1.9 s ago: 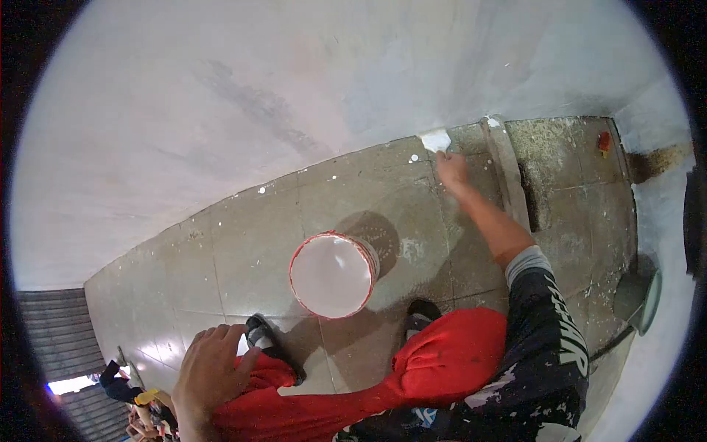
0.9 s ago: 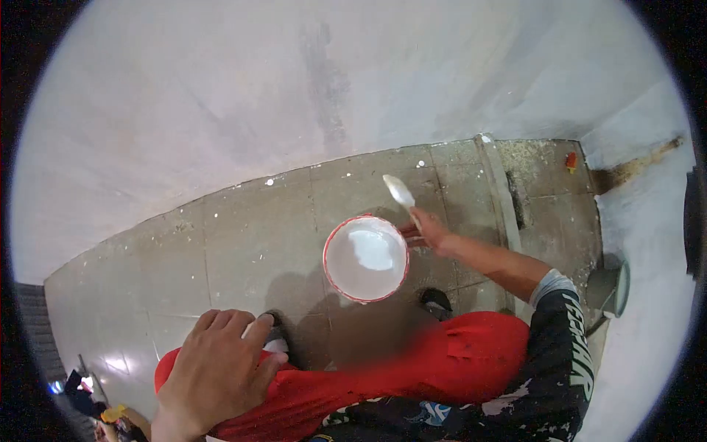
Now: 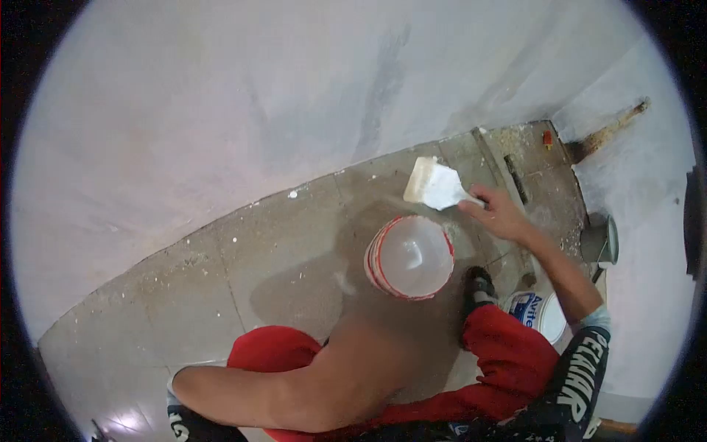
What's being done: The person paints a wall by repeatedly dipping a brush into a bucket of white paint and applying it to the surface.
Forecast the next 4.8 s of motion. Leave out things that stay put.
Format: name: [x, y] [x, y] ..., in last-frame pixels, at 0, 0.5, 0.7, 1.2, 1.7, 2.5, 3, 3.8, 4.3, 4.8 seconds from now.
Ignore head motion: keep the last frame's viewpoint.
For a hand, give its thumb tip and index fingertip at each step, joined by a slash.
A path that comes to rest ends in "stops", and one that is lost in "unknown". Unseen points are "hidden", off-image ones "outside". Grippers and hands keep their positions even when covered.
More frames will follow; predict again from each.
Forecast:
wide white paintbrush: [440, 187] [409, 260] [402, 265] [399, 261] [400, 261] [438, 252] [441, 241] [444, 153] [448, 136] [460, 134]
left hand: [397, 379]/[390, 350] [400, 371]/[396, 350] [397, 369]/[392, 345] [397, 373]/[393, 340] [393, 384]/[391, 351] [387, 367]/[375, 340] [393, 355]/[373, 321] [320, 315]/[303, 290] [320, 296]/[298, 283] [322, 290]/[301, 278]
right hand: [463, 203]/[471, 203] [431, 264]/[434, 257] [421, 264]/[421, 262] [416, 265]/[415, 260] [421, 265]/[422, 262] [467, 256]/[470, 245] [470, 241]/[474, 230] [451, 165]/[450, 171] [459, 147]/[457, 155] [469, 147]/[466, 155]

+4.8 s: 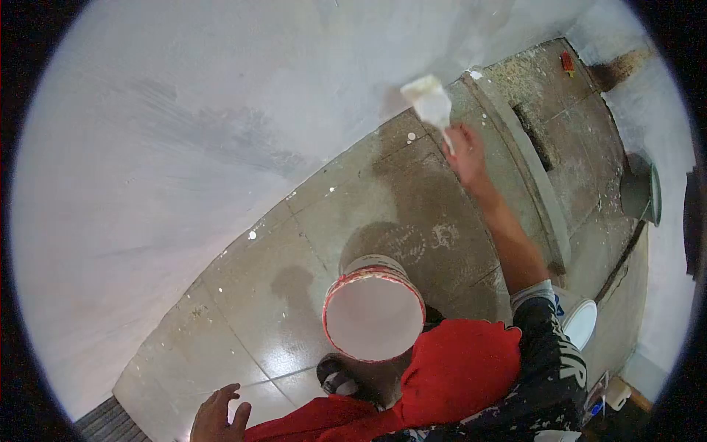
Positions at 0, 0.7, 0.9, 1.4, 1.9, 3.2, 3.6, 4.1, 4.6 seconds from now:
wide white paintbrush: [431, 105] [418, 117] [409, 129] [406, 134] [398, 137] [378, 128] [364, 145] [363, 142] [358, 156]
left hand: [244, 406]/[235, 386] [243, 412]/[234, 393] [245, 412]/[235, 393] [244, 415]/[234, 396] stops
right hand: [449, 123]/[447, 135] [435, 135]/[433, 146] [425, 143]/[428, 148] [424, 149]/[424, 158] [414, 153]/[417, 161] [392, 146]/[395, 154] [377, 161]/[381, 168] [375, 155]/[383, 165] [368, 169]/[376, 175]

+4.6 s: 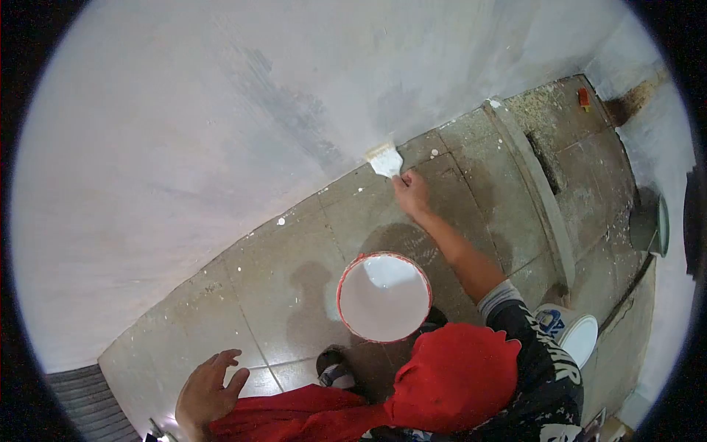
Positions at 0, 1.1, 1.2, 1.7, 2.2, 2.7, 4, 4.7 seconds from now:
wide white paintbrush: [387, 161] [383, 163] [386, 173] [353, 269] [378, 288] [378, 285] [411, 283] [337, 171]
left hand: [244, 371]/[235, 352] [249, 365]/[240, 349] [258, 370]/[247, 350] [286, 402]/[279, 375] [272, 409]/[265, 383] [273, 407]/[266, 380] [283, 396]/[275, 368] [281, 392]/[270, 373]
right hand: [394, 173]/[401, 180] [390, 176]/[397, 184] [397, 181]/[407, 187] [386, 269]/[394, 245] [393, 298]/[390, 292] [392, 296]/[390, 288] [441, 269]/[444, 278] [368, 192]/[365, 200]

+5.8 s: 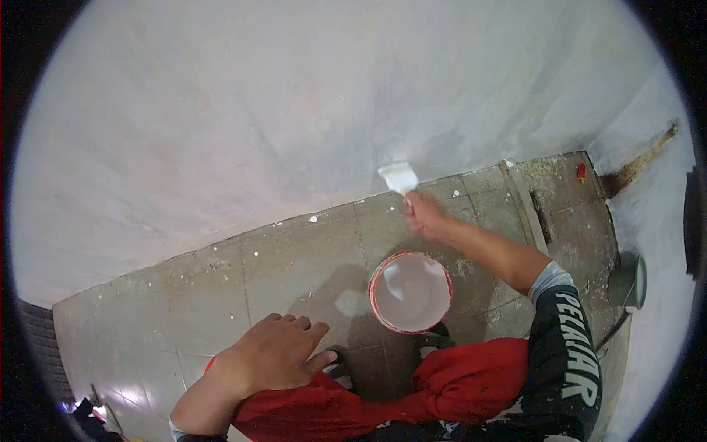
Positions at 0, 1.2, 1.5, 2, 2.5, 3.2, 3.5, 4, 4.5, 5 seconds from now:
wide white paintbrush: [401, 179] [402, 130] [391, 166] [410, 168] [410, 166] [418, 55] [394, 187] [399, 92] [412, 155] [447, 96]
right hand: [405, 192]/[406, 201] [410, 153]/[408, 164] [395, 179]/[394, 189] [413, 174]/[413, 185] [416, 178]/[414, 190] [430, 82]/[425, 99] [396, 193]/[397, 202] [410, 119]/[405, 135] [418, 159]/[416, 162] [454, 117]/[447, 132]

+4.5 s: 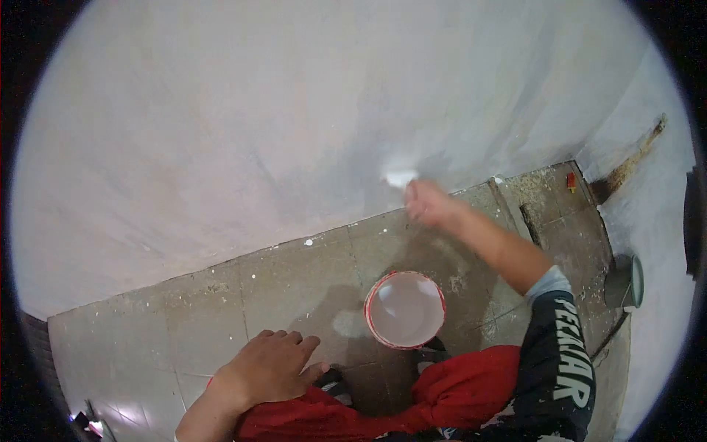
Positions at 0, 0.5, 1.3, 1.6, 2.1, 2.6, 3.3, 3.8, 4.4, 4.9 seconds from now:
wide white paintbrush: [401, 178] [433, 120] [458, 100] [443, 183] [499, 71] [467, 157] [463, 171] [539, 91] [458, 189] [428, 254]
left hand: [324, 364]/[310, 345] [326, 360]/[311, 341] [329, 352]/[315, 331] [329, 357]/[317, 335] [333, 350]/[320, 328] [336, 359]/[320, 335] [333, 353]/[320, 330] [337, 347]/[322, 327] [337, 351]/[322, 329] [318, 359]/[303, 335]
right hand: [407, 182]/[405, 184] [439, 140]/[434, 155] [471, 117]/[464, 134] [450, 187]/[451, 198] [506, 82]/[499, 97] [480, 158]/[478, 167] [474, 178]/[471, 190] [545, 93]/[540, 108] [471, 195]/[477, 210] [432, 265]/[426, 275]

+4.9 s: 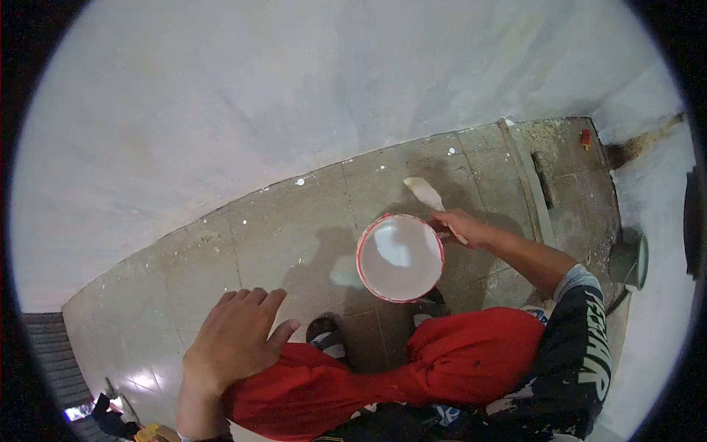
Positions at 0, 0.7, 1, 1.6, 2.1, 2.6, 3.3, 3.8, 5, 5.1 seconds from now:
wide white paintbrush: [428, 196] [360, 222] [362, 243] [297, 245] [301, 314] [320, 294] [313, 298] [306, 300] [335, 305] [327, 308]
red-rimmed paint bucket: [400, 257] [346, 295] [331, 304] [317, 309] stops
left hand: [292, 322]/[278, 293] [279, 371]/[261, 347] [269, 385]/[249, 362] [209, 368]/[203, 341] [235, 363]/[231, 345] [219, 363]/[223, 338] [215, 364]/[218, 339] [211, 363]/[215, 338] stops
right hand: [432, 209]/[425, 220] [370, 239]/[365, 248] [367, 262]/[362, 268] [315, 272]/[328, 254] [312, 334]/[314, 323] [326, 313]/[327, 310] [324, 310]/[325, 304] [319, 313]/[325, 307] [351, 314]/[364, 308] [341, 317]/[356, 312]

